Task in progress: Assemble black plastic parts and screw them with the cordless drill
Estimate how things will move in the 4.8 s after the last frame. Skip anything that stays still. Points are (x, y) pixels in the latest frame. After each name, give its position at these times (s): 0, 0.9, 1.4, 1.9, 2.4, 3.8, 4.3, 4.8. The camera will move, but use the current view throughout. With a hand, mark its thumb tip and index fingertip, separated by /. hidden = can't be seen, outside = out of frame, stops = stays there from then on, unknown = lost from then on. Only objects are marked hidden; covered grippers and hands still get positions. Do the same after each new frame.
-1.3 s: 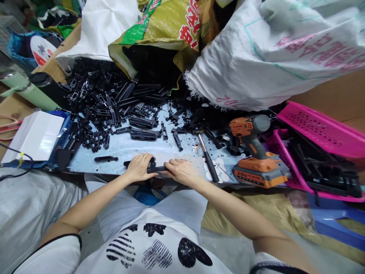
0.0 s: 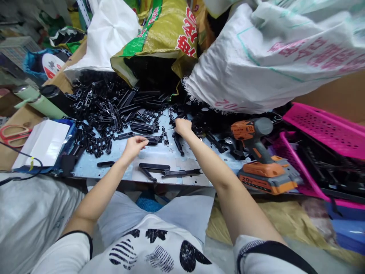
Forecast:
black plastic channel with lever: (154, 167) (153, 167) (154, 168) (154, 170) (158, 215) (139, 146) stops
long black plastic arm: (181, 174) (181, 174) (181, 174) (178, 173) (184, 227) (142, 149) stops
short black plastic lever: (107, 164) (107, 164) (107, 164) (107, 164) (107, 164) (134, 166) (143, 163) (146, 161)
black plastic channel: hidden hidden hidden hidden hidden (163, 161) (157, 165) (153, 158)
left hand: (150, 141)/(148, 141) (140, 167)/(142, 162) (166, 180)/(165, 166) (160, 172)/(153, 168) (139, 227)/(166, 197) (135, 169)/(139, 163) (142, 165)/(144, 155) (146, 162)/(147, 151)
right hand: (177, 127)/(177, 125) (168, 162)/(167, 163) (168, 175)/(166, 167) (172, 177)/(183, 171) (170, 189)/(154, 174) (165, 167)/(165, 157) (152, 156)/(150, 147) (151, 162)/(150, 147)

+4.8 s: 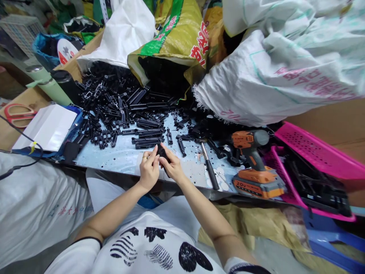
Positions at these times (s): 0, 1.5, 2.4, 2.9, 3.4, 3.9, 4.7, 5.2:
short black plastic lever: (155, 156) hidden hidden (149, 170) (149, 170) (149, 170) (149, 172) hidden
black plastic channel: (162, 154) (154, 162) (148, 163) (158, 163) stops
left hand: (157, 156)/(158, 146) (154, 163)/(162, 159) (166, 172)/(161, 160) (181, 142)/(184, 134) (172, 128)/(173, 128) (141, 156)/(144, 160) (156, 169)/(160, 162) (164, 167)/(158, 160)
right hand: (161, 157)/(161, 143) (180, 118)/(179, 118) (171, 170)/(172, 166) (175, 171)/(178, 168) (189, 121)/(187, 122) (174, 134)/(173, 134) (171, 164)/(169, 164) (176, 172)/(184, 167)

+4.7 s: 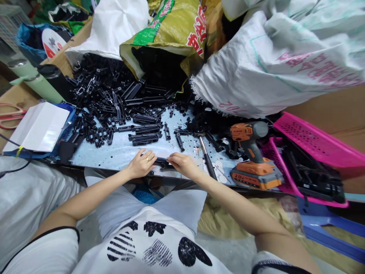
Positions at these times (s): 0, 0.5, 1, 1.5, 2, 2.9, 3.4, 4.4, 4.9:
short black plastic lever: (148, 169) hidden hidden hidden (153, 201) hidden hidden hidden hidden
black plastic channel: (160, 162) (159, 160) (154, 202) (145, 167) (157, 209) (147, 144) (142, 143) stops
long black plastic arm: (174, 168) (178, 166) (175, 205) (171, 163) (178, 212) (148, 147) (142, 146) stops
black plastic channel: hidden hidden hidden hidden hidden (153, 100) (166, 160) (158, 162) (160, 154)
short black plastic lever: hidden hidden hidden hidden hidden hidden (114, 127) (145, 157) (151, 156)
left hand: (155, 166)/(159, 159) (163, 164)/(156, 157) (148, 184)/(150, 192) (147, 159)/(139, 163) (150, 202)/(147, 193) (140, 139)/(141, 131) (122, 131)/(123, 127) (149, 160)/(148, 153) (152, 159)/(154, 151)
right hand: (170, 160)/(167, 161) (175, 168)/(184, 163) (179, 185)/(173, 192) (150, 172)/(153, 160) (185, 214)/(184, 195) (153, 102)/(151, 95) (168, 164)/(171, 153) (159, 149)/(152, 147) (158, 159)/(154, 146)

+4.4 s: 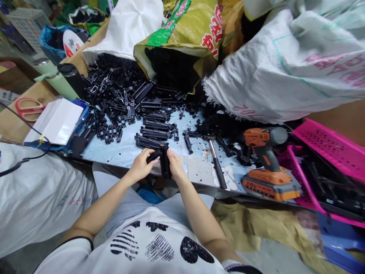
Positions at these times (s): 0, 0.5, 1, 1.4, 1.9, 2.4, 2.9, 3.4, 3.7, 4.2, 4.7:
black plastic channel: (165, 162) (168, 154) (169, 153) (164, 151) (159, 161) (152, 158) (154, 157) (154, 161) (153, 159) (153, 159) (168, 159)
short black plastic lever: (153, 156) (159, 156) hidden hidden hidden hidden hidden hidden hidden hidden (164, 164)
long black plastic arm: hidden hidden hidden hidden (202, 130) (201, 152) (192, 157) (179, 168) (177, 167) (175, 164) (181, 170)
left hand: (156, 159)/(155, 152) (160, 159)/(162, 150) (161, 154)/(166, 144) (157, 155)/(160, 146) (162, 162)/(169, 158) (162, 161)/(165, 156) (164, 158)/(167, 152) (169, 168)/(167, 158) (166, 170)/(165, 156) (169, 170)/(164, 158) (193, 127)/(195, 125)
right hand: (168, 149)/(160, 147) (166, 159)/(162, 146) (166, 157)/(167, 141) (160, 157)/(160, 143) (200, 117)/(206, 123) (193, 161)/(190, 150) (198, 155)/(195, 153) (178, 172)/(181, 168) (177, 169)/(177, 165) (178, 165)/(179, 161) (186, 169)/(186, 165)

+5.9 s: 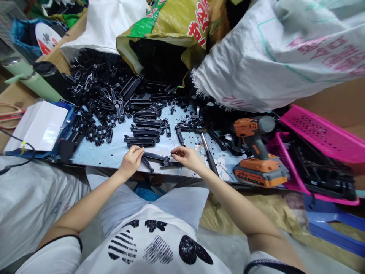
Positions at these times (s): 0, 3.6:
orange and grey cordless drill: (258, 149) (162, 93)
left hand: (142, 152)/(145, 149) (170, 132)/(162, 122)
right hand: (173, 155)/(172, 153) (146, 104)/(148, 102)

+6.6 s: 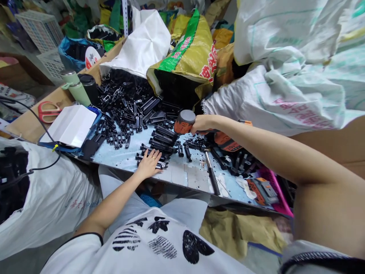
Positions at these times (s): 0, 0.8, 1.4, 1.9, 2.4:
orange and grey cordless drill: hidden (205, 142) (197, 149) (206, 170) (256, 170)
left hand: (163, 171)/(162, 154) (164, 170)/(162, 153) (163, 169)/(160, 153) (164, 168)/(161, 152) (167, 168)/(164, 165)

